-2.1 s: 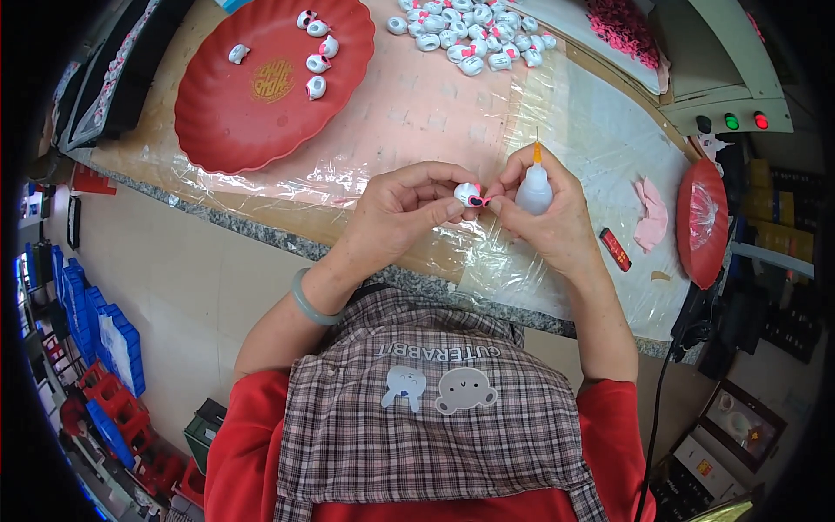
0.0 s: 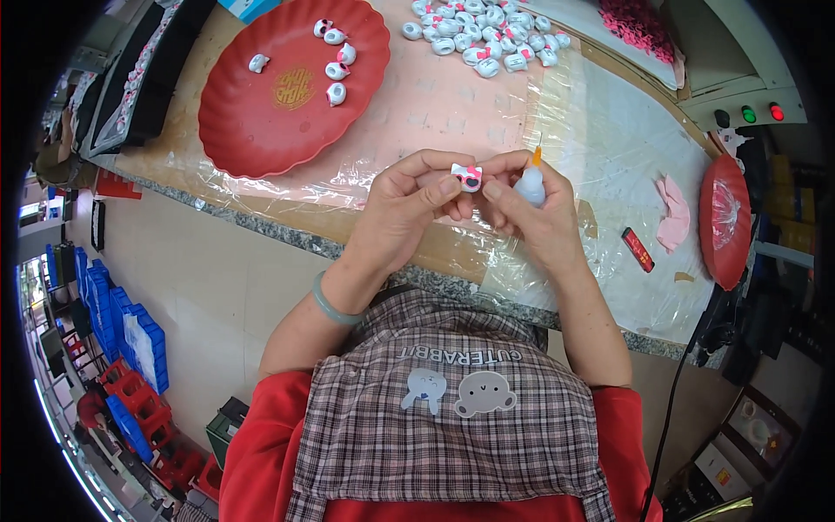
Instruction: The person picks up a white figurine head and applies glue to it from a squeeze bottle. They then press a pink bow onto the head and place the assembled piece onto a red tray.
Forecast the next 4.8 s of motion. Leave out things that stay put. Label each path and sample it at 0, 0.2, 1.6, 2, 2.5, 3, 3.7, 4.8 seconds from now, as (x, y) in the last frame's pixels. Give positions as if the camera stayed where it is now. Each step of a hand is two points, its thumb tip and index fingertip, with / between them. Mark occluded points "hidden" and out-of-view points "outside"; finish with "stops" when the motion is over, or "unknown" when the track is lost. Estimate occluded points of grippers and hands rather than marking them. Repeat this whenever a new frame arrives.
white figurine head with pink bow: (467, 177) (466, 178) (328, 51) stops
translucent glue squeeze bottle: (530, 188) (525, 187) (554, 209) (543, 197) (539, 212) (550, 258) (565, 270) (575, 259)
nozzle cap with orange tip: (536, 159) (528, 156) (573, 196) (591, 200) (588, 210) (590, 234) (603, 245) (622, 246)
left hand: (453, 182)/(468, 162) (451, 181)/(466, 163) (544, 233)/(551, 185) (540, 210)/(538, 182) (536, 220)/(539, 198) (554, 270)/(555, 250) (553, 278)/(572, 255) (571, 272)/(578, 253)
right hand: (485, 186)/(484, 176) (485, 181)/(482, 171) (554, 235)/(541, 123) (563, 211)/(584, 216) (569, 201)/(577, 228) (572, 246)/(587, 258) (579, 264)/(599, 254) (603, 271)/(608, 247)

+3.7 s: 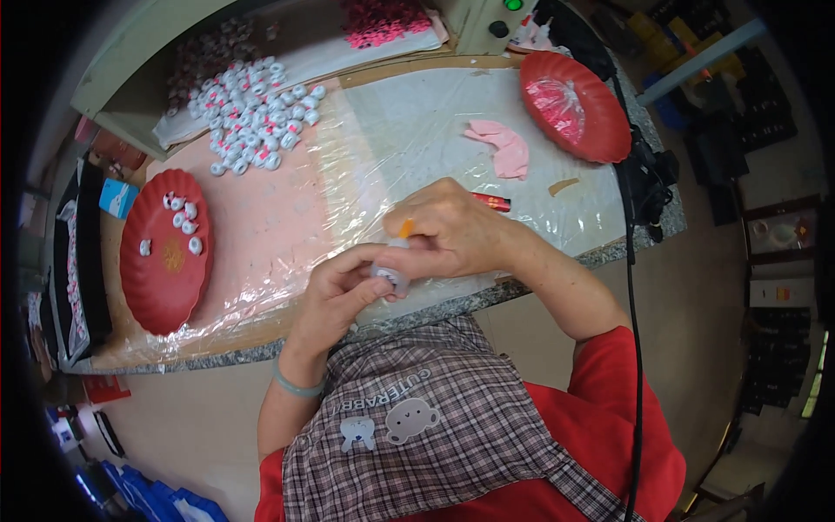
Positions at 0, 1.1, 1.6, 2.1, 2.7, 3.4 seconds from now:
translucent glue squeeze bottle: (390, 273) (395, 259) (400, 253) stops
nozzle cap with orange tip: (404, 232) (419, 222) (434, 225) (423, 213) (438, 196) (531, 151)
left hand: (388, 284)/(398, 256) (400, 271)/(405, 250) (403, 267)/(408, 242) stops
right hand: (391, 262)/(409, 241) (418, 253)/(408, 231) (432, 249)/(406, 226) (417, 251)/(405, 224) (450, 190)/(424, 212) (520, 164)/(521, 159)

